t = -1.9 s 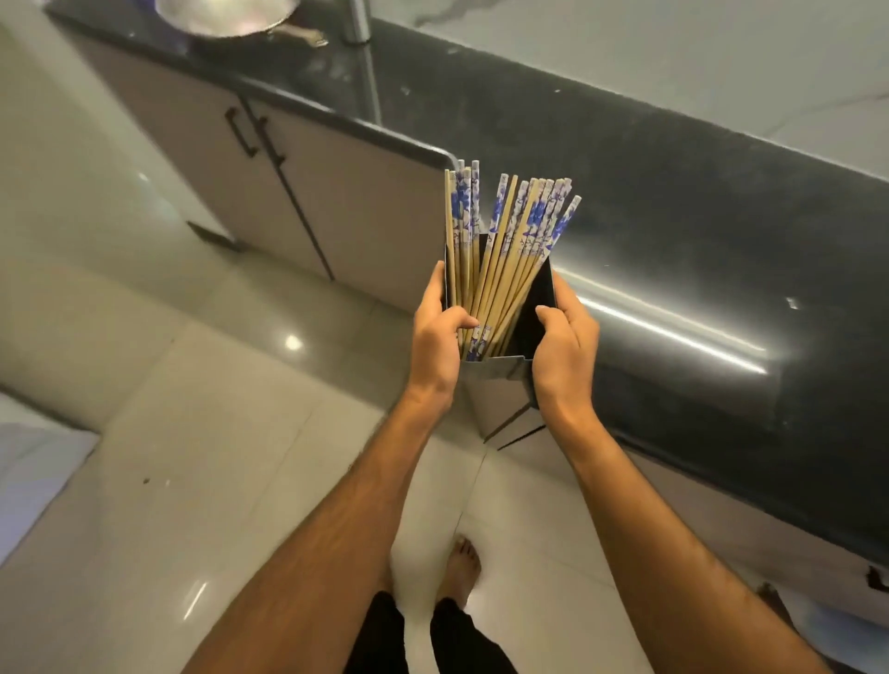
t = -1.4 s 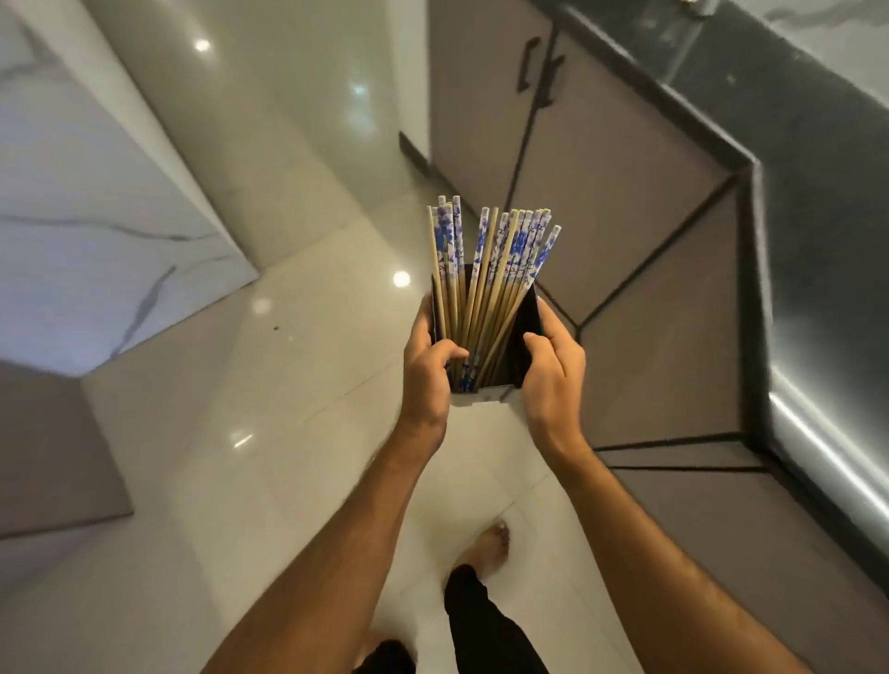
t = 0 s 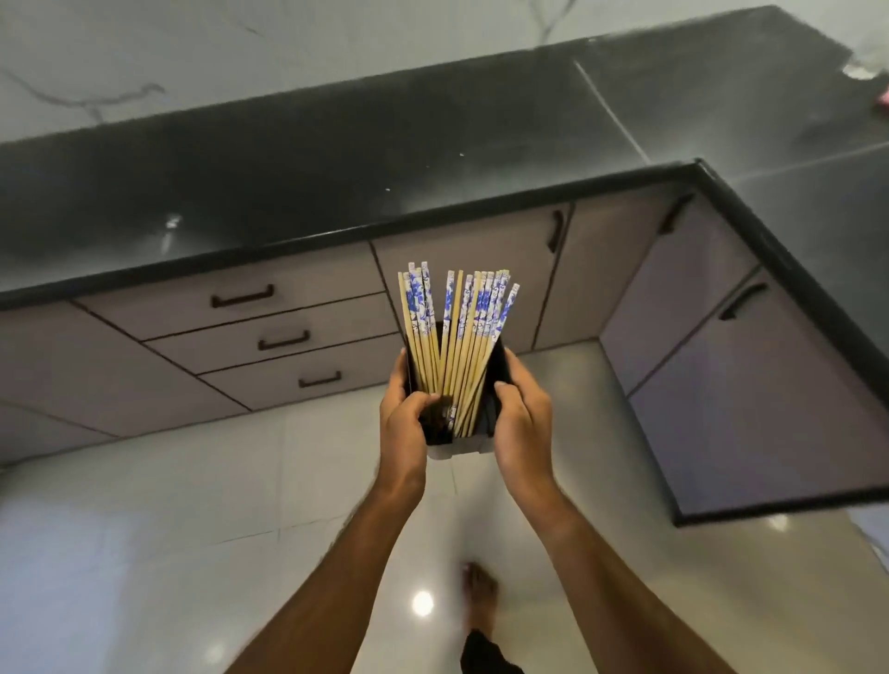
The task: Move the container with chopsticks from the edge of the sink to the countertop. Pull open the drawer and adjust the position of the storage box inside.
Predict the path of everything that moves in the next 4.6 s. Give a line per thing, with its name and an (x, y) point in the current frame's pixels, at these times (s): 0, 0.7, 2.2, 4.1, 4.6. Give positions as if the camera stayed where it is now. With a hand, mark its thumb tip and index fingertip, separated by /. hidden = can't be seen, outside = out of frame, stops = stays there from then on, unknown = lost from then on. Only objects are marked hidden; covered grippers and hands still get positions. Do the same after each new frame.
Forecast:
black chopstick container: (460, 406) (249, 280) (205, 178) (190, 169) (190, 169)
brown drawer with white interior: (236, 295) (236, 295) (236, 295) (258, 308) (247, 348)
left hand: (428, 397)/(421, 344) (207, 263)/(197, 234) (160, 147)/(173, 140) (239, 348)/(240, 336) (208, 424)/(214, 427)
right hand: (495, 379)/(473, 345) (258, 234)/(232, 216) (197, 131)/(193, 127) (252, 342)/(256, 338) unknown

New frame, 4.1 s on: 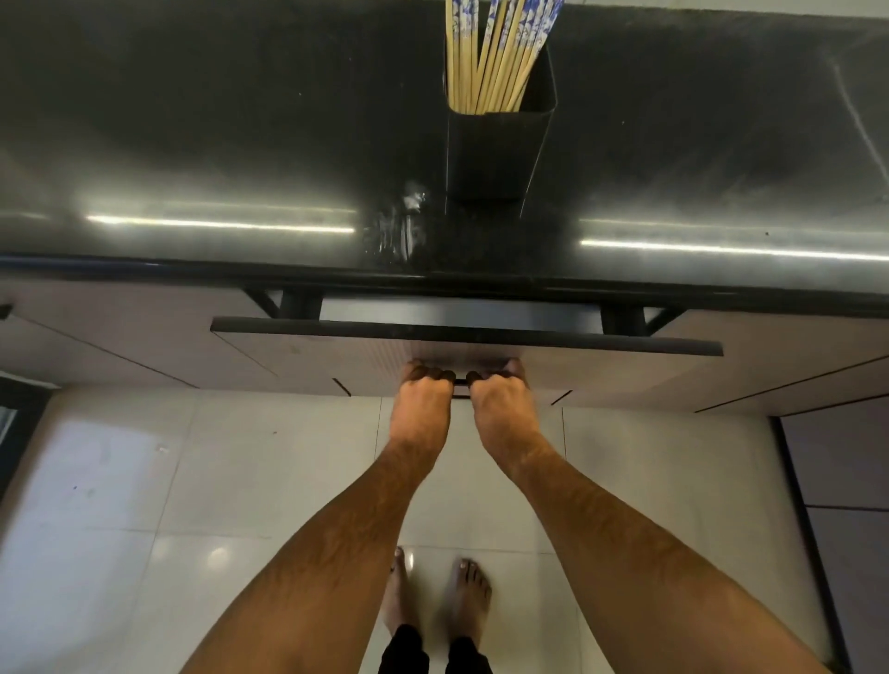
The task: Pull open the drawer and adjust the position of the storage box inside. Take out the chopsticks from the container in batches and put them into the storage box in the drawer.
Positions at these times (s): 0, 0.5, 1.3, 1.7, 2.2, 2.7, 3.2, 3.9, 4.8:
brown drawer with white interior: (465, 336) (461, 406) (459, 496) (459, 537) (456, 530) stops
white slotted storage box: hidden (473, 477) (473, 477) (473, 477) (473, 477) (472, 459) (469, 453) (475, 434) (475, 434)
left hand: (452, 404)/(451, 383) (424, 537)/(428, 540) outside outside (400, 564)/(403, 532) (394, 446)/(394, 452) (390, 463)/(387, 468) (366, 380)/(351, 356) (427, 25)/(413, 16)

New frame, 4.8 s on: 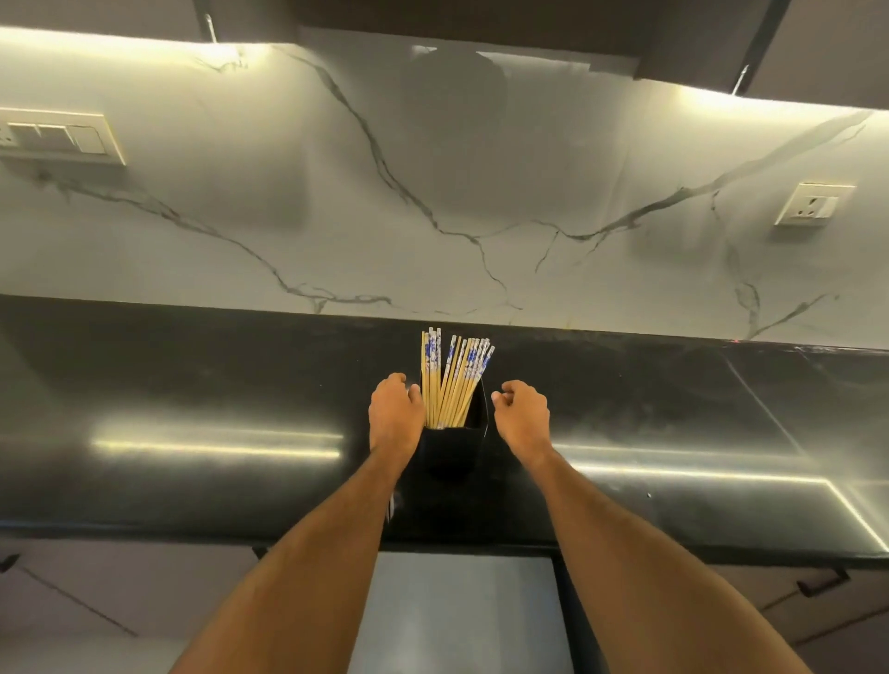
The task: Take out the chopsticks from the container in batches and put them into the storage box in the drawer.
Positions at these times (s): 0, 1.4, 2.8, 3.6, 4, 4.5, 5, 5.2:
bunch of blue-patterned wooden chopsticks: hidden (478, 355) (472, 433) (495, 443) (481, 453) (494, 434) (491, 433) (477, 441)
left hand: (411, 384)/(403, 375) (427, 340)/(432, 342) (472, 391)/(471, 378) (457, 367)/(479, 394) (479, 403)/(485, 412) (456, 445)/(468, 436) (472, 451)/(469, 422) (490, 441)/(502, 445)
right hand: (498, 395)/(504, 388) (478, 339)/(473, 339) (481, 384)/(471, 375) (504, 385)/(492, 386) (504, 403)/(505, 409) (526, 386)/(519, 385) (516, 383)/(516, 377) (497, 387)/(492, 382)

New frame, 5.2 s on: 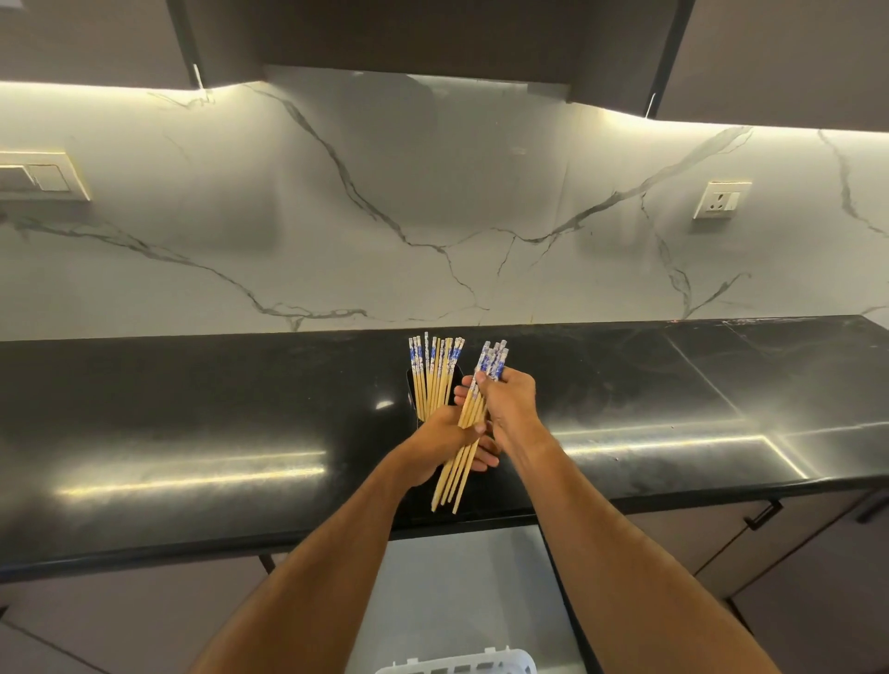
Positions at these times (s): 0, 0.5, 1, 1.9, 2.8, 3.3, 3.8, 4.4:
bunch of blue-patterned wooden chopsticks: (469, 424) (468, 460) (449, 473) outside outside outside outside outside
left hand: (482, 422)/(492, 425) (482, 447)/(492, 456) (456, 484)/(460, 481) outside outside outside outside outside
right hand: (481, 375)/(477, 371) (474, 361)/(469, 362) (481, 472)/(477, 468) outside outside outside outside outside

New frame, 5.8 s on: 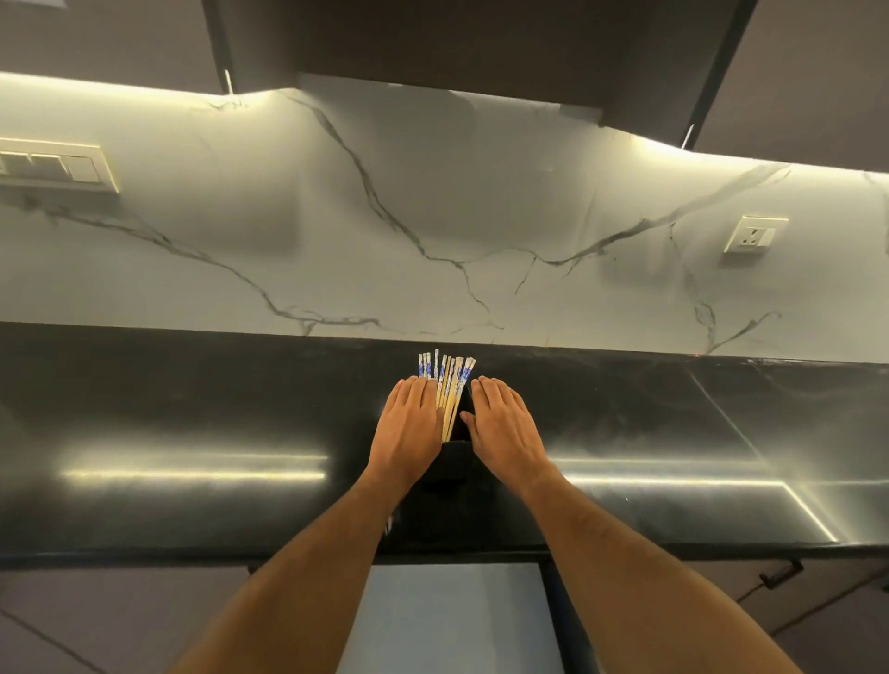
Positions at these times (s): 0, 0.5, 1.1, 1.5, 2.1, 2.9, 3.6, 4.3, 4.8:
bunch of blue-patterned wooden chopsticks: hidden hidden (449, 395) (453, 386) (453, 401) (456, 498) (446, 589) outside outside
left hand: (444, 407)/(436, 388) (426, 371)/(422, 370) (435, 368)/(435, 376) (436, 354)/(439, 359) (455, 351)/(465, 354) (482, 481)/(486, 489) (465, 600)/(467, 590) outside outside
right hand: (463, 417)/(477, 385) (469, 369)/(481, 357) (466, 367)/(475, 360) (469, 346)/(479, 335) (464, 348)/(469, 323) (495, 434)/(505, 407) (508, 594)/(496, 583) outside outside

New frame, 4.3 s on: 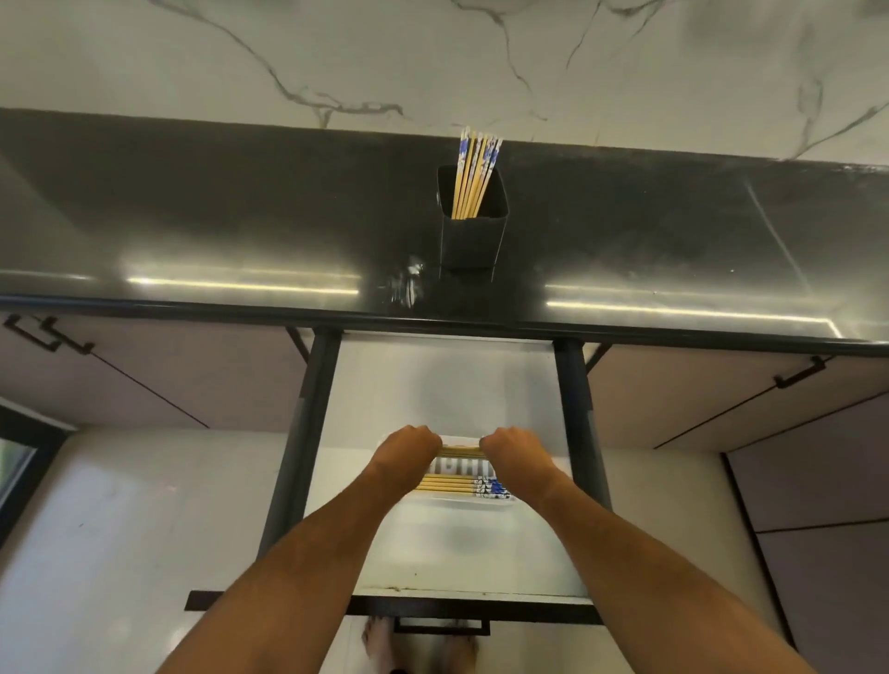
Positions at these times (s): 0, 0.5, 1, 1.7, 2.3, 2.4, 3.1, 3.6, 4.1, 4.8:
left hand: (420, 458)/(426, 454) (414, 468)/(422, 458) (411, 460)/(420, 448) (375, 429)/(382, 441) (379, 430)/(385, 444) (378, 432)/(384, 446) (397, 370)/(385, 351) (440, 215)/(431, 191) (458, 140)/(451, 128) (469, 143)/(467, 149)
right hand: (495, 458)/(492, 451) (475, 474)/(475, 461) (482, 467)/(480, 459) (550, 427)/(530, 444) (546, 435)/(527, 456) (545, 436)/(527, 457) (508, 367)/(516, 371) (513, 219)/(531, 210) (507, 139)/(519, 136) (491, 151)/(505, 139)

